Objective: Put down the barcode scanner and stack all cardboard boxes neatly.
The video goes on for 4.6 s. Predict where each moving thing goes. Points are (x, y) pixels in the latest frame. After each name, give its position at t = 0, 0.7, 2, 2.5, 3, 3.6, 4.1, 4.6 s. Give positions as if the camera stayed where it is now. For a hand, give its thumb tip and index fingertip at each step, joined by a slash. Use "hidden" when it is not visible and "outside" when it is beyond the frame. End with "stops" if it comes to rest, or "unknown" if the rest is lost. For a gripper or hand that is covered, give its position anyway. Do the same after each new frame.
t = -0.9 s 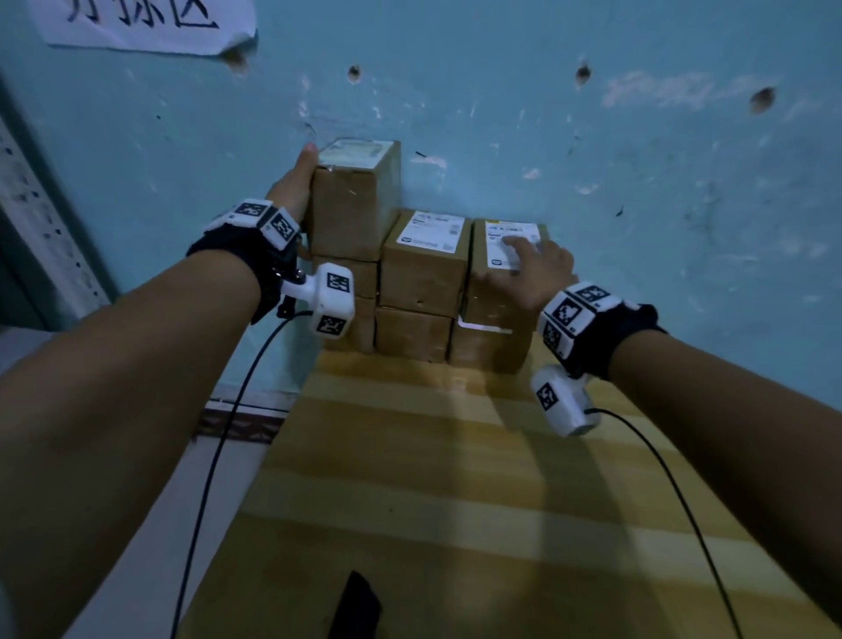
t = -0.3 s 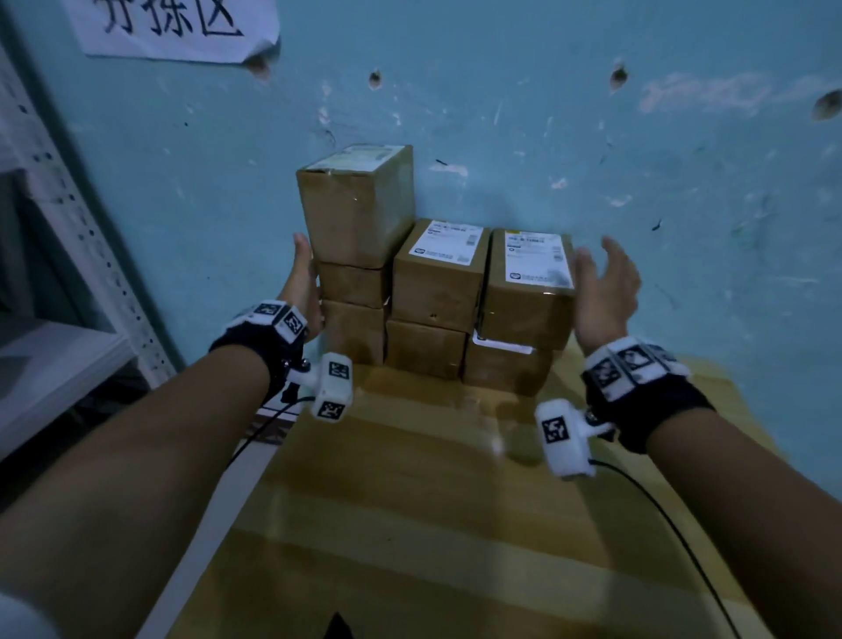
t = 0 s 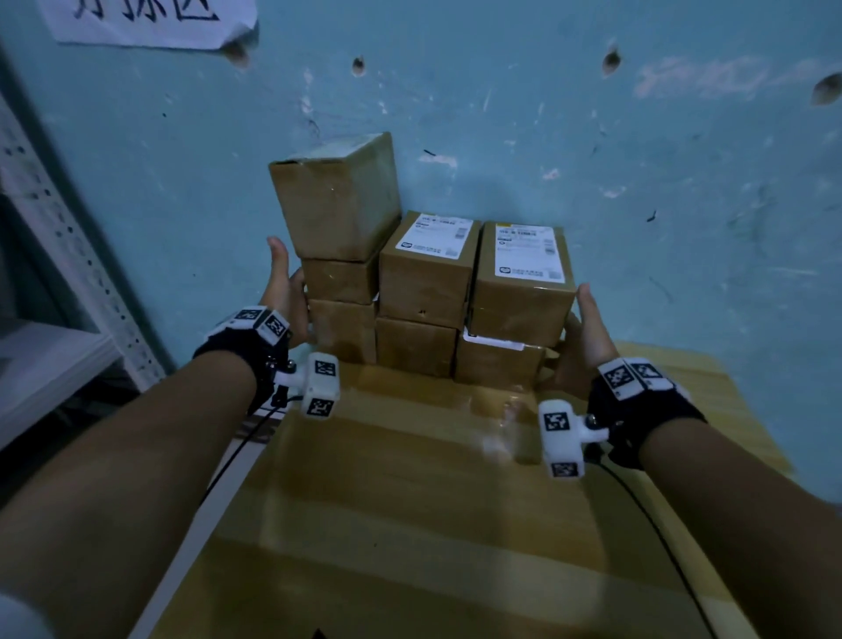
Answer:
tall cardboard box with pale label: (337, 198) (337, 198) (373, 181) (501, 187) (565, 210) (556, 210) (544, 197) (558, 207)
left hand: (271, 236)/(333, 260) (289, 208)/(356, 259) (350, 130)/(376, 171) (438, 130)/(425, 171) (448, 215)/(425, 229) (423, 220)/(424, 235) (391, 190)/(403, 187) (512, 154)/(550, 186)
right hand: (575, 283)/(530, 303) (576, 267)/(512, 282) (396, 134)/(383, 179) (538, 144)/(527, 168) (617, 171)/(603, 186) (613, 143)/(637, 148) (547, 185)/(584, 144) (569, 169)/(594, 182)

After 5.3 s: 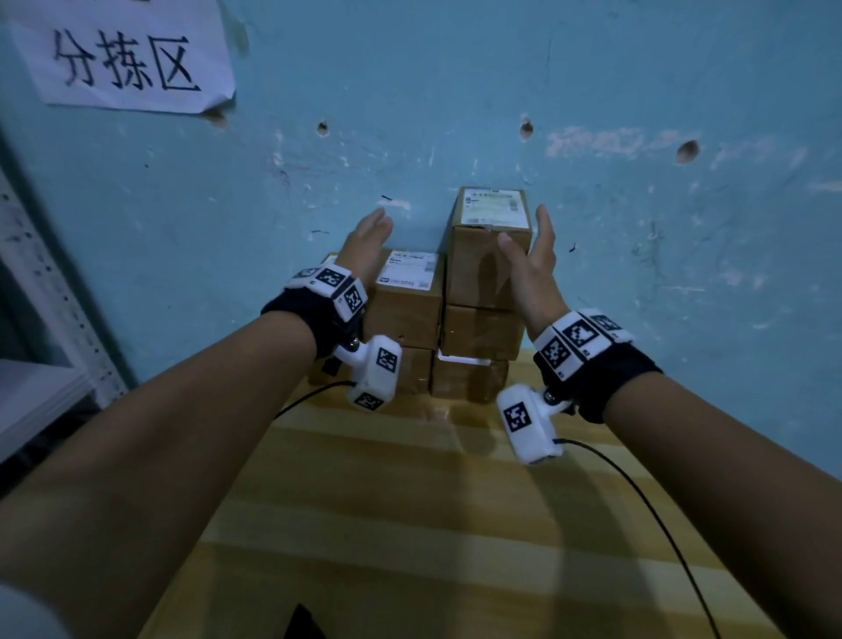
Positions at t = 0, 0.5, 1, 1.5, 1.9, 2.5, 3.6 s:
black barcode scanner: (304, 624) (304, 624) (304, 624) (304, 624) (304, 624) outside (611, 461)
left hand: (390, 224)/(384, 212) (450, 208)/(466, 228) (461, 210)/(483, 231) (417, 278)/(434, 284) (325, 486)/(329, 491) outside (650, 529)/(604, 471)
right hand: (498, 233)/(538, 209) (543, 265)/(515, 283) (534, 265)/(485, 289) (553, 326)/(550, 343) (476, 507)/(477, 497) outside (615, 530)/(640, 531)

